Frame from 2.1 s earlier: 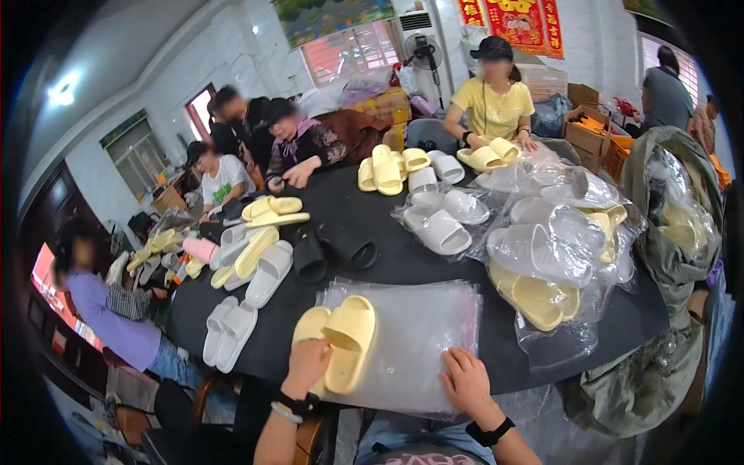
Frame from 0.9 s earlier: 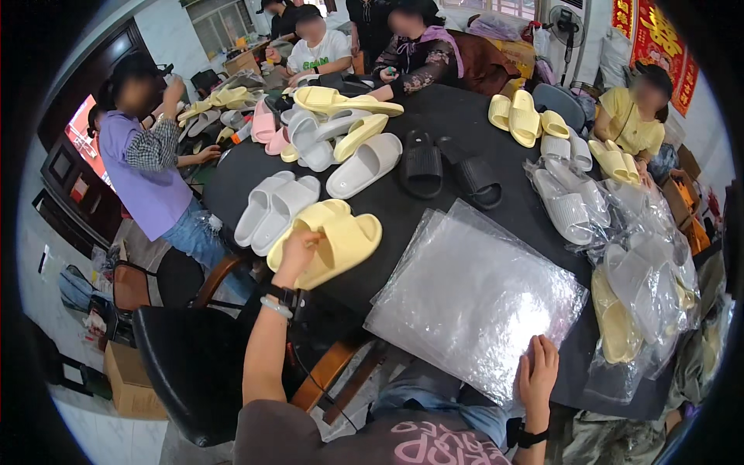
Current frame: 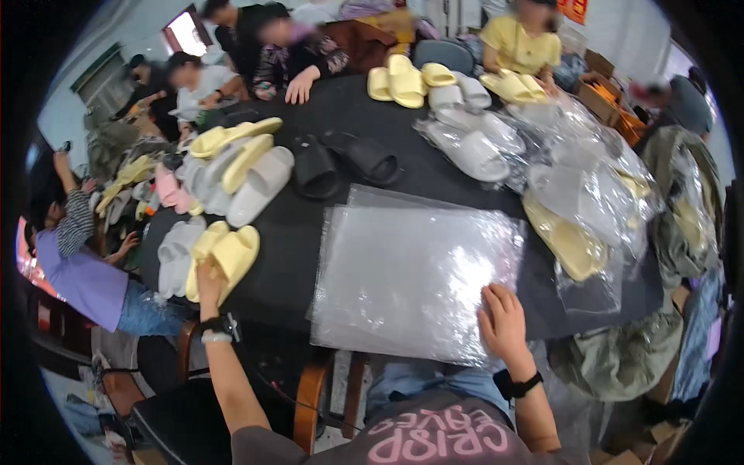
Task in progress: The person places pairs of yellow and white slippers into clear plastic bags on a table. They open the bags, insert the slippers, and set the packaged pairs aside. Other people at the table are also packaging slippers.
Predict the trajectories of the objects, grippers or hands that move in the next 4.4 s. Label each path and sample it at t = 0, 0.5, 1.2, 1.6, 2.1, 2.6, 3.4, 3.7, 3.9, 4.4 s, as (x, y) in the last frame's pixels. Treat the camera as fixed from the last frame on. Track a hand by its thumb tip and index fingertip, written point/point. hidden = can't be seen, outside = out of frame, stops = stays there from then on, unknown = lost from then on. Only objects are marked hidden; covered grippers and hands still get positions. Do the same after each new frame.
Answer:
pair of white slippers: (578, 195) (578, 195) (578, 195) (578, 195) (578, 195) (427, 252) (435, 269) (455, 272) stops
clear plastic bag: (582, 202) (582, 202) (582, 202) (582, 202) (580, 189) (440, 258) (439, 271) (441, 277) (441, 277) (428, 286)
left hand: (220, 275)/(213, 259) (336, 314)/(317, 291) (332, 292)/(317, 273) (372, 308)/(361, 283) (392, 304)/(371, 274) (400, 310)/(378, 276) (363, 315)/(349, 283) (325, 309)/(317, 292) (343, 302)/(339, 285) (329, 319)/(330, 305)
right hand: (483, 313)/(488, 291) (510, 300)/(527, 270) (491, 306)/(511, 274) (553, 280)/(574, 244) (601, 225)/(600, 211) (503, 283)/(493, 270) (472, 339)/(462, 311) (511, 354)/(524, 310) (534, 313)/(548, 283) (513, 331)/(512, 312)

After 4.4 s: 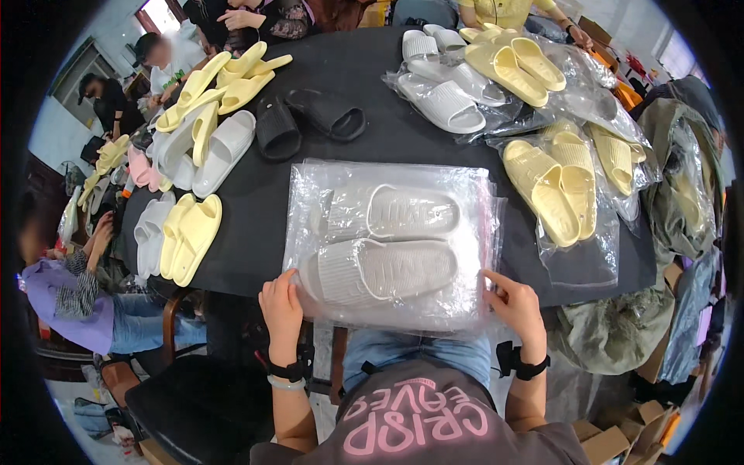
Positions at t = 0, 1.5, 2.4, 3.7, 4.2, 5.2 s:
pair of white slippers: (384, 244) (430, 250) (360, 253) (454, 258) (427, 251) (233, 252)
clear plastic bag: (393, 248) (387, 244) (368, 242) stops
left hand: (293, 287)/(292, 271) (324, 247)/(311, 226) (325, 277)/(317, 250) (398, 274)/(402, 243) (425, 267)/(419, 236) (225, 262)/(227, 252)
right hand: (489, 297)/(488, 276) (464, 267)/(452, 254) (335, 278)/(339, 246) (490, 274)/(495, 244) (478, 278)/(489, 245) (472, 286)/(467, 259)

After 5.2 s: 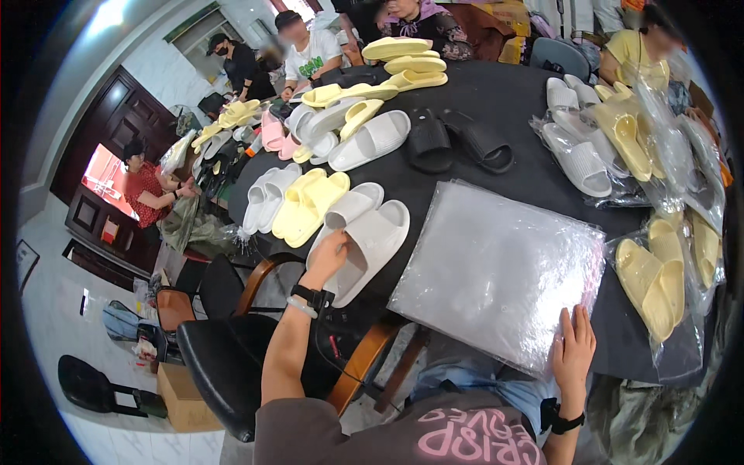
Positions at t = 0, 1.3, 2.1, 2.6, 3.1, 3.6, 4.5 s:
pair of white slippers: (358, 241) (317, 209) stops
pair of yellow slippers: (651, 277) (651, 277) (651, 277) (662, 277) (594, 247) (525, 279) (524, 283)
clear plastic bag: (657, 300) (657, 300) (657, 300) (669, 281) (615, 259) (547, 295) (545, 300)
left hand: (344, 247)/(349, 239) (404, 249)/(399, 231) (456, 287)/(456, 256) (463, 294)/(458, 257) (471, 296)/(466, 259) (462, 301)/(463, 265) (449, 277)/(449, 256)
right hand: (562, 339)/(568, 313) (571, 319)/(597, 296) (686, 377)/(701, 375) (714, 281)/(708, 255) (703, 315)/(701, 279) (621, 354)/(610, 355) (581, 378)/(571, 363)

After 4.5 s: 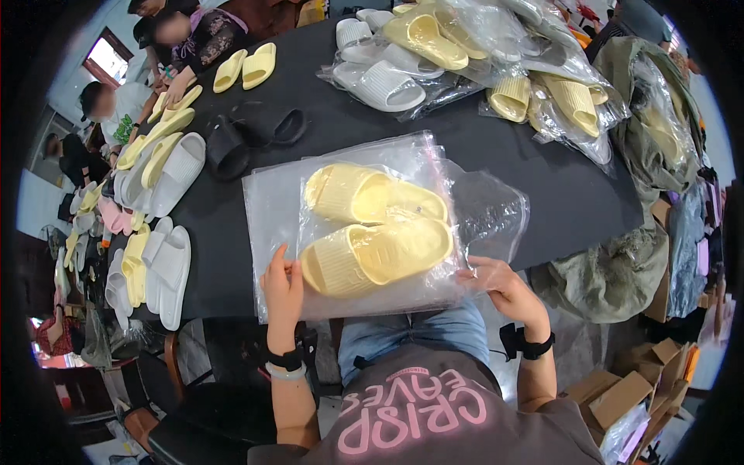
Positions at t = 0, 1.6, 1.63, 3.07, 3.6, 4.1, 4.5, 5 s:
pair of yellow slippers: (374, 230) (343, 221) (340, 223) (346, 229) (525, 202) (276, 300) (504, 170) (511, 198)
clear plastic bag: (409, 232) (371, 227) (372, 227) (366, 235) (367, 229) (385, 205) (355, 221) (351, 221)
left hand: (296, 265)/(286, 246) (283, 260)/(266, 236) (281, 261)/(265, 238) (280, 264)/(277, 244) (281, 266)/(270, 243) (263, 265)/(264, 244) (260, 262)/(257, 244) (271, 262)/(258, 240)
right hand: (488, 290)/(465, 283) (354, 243)/(339, 236) (350, 245)/(336, 238) (359, 248)/(347, 239) (534, 218)/(533, 212) (335, 355)/(309, 324) (528, 188)/(527, 176) (464, 275)/(458, 217)

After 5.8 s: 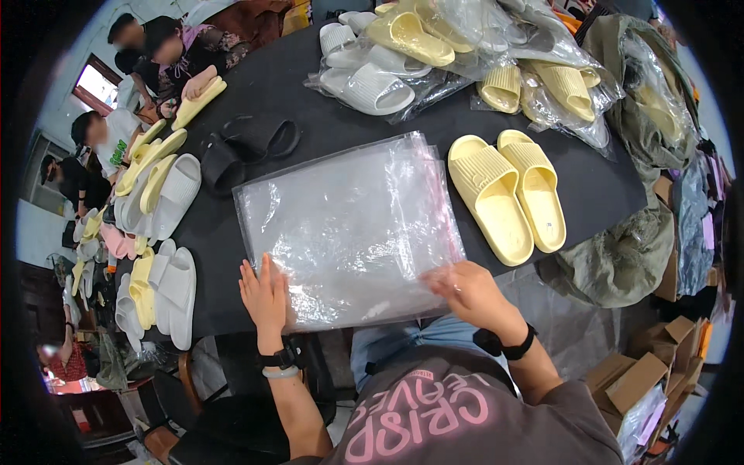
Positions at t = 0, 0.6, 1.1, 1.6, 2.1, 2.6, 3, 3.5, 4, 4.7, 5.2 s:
pair of yellow slippers: (507, 194) (507, 194) (507, 194) (507, 189) (398, 215) (353, 238) (356, 239) (290, 257) (222, 276) (206, 264) (203, 270)
left hand: (279, 277)/(264, 255) (281, 275)/(265, 253) (280, 277)/(265, 255) (287, 273)/(272, 251) (291, 274)/(275, 252) (289, 273)/(274, 251) (384, 264)/(375, 229) (298, 265)/(286, 251) (224, 290)/(219, 280) (206, 278)/(201, 262) (286, 268)/(263, 257)
right hand: (437, 293)/(431, 284) (462, 238)/(447, 231) (414, 291)/(409, 252) (519, 201)/(513, 188) (438, 248)/(427, 229) (392, 257)/(378, 235) (431, 243)/(429, 214) (433, 242)/(427, 220) (435, 244)/(429, 219) (437, 240)/(431, 217) (457, 229)/(458, 195)

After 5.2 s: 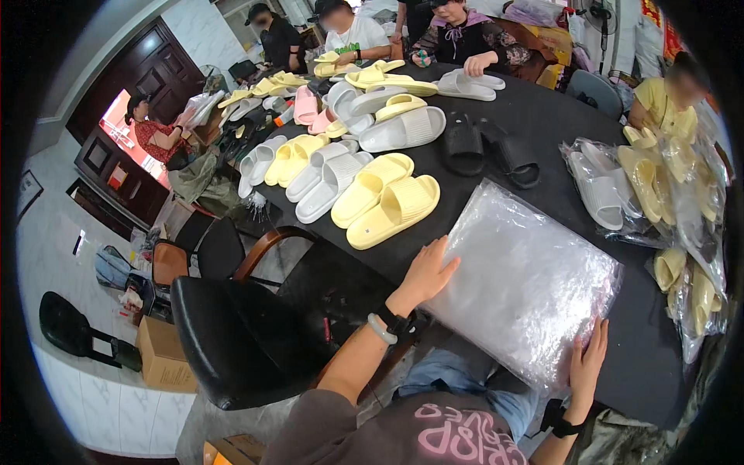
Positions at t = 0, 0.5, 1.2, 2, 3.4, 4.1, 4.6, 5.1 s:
bagged pair of yellow slippers: (702, 302) (702, 302) (702, 302) (702, 302) (702, 302) (702, 302) (698, 302) (688, 338)
left hand: (457, 261)/(443, 237) (479, 283)/(482, 253) (463, 265)/(452, 228) (482, 293)/(483, 260) (503, 245)/(500, 210) (509, 328)/(519, 294) stops
right hand: (579, 339)/(599, 317) (570, 339)/(583, 315) (568, 342)/(593, 316) (574, 336)/(597, 300) (524, 261)/(536, 236) (640, 247)/(659, 224) (696, 291)/(706, 282) (686, 321)/(688, 324)

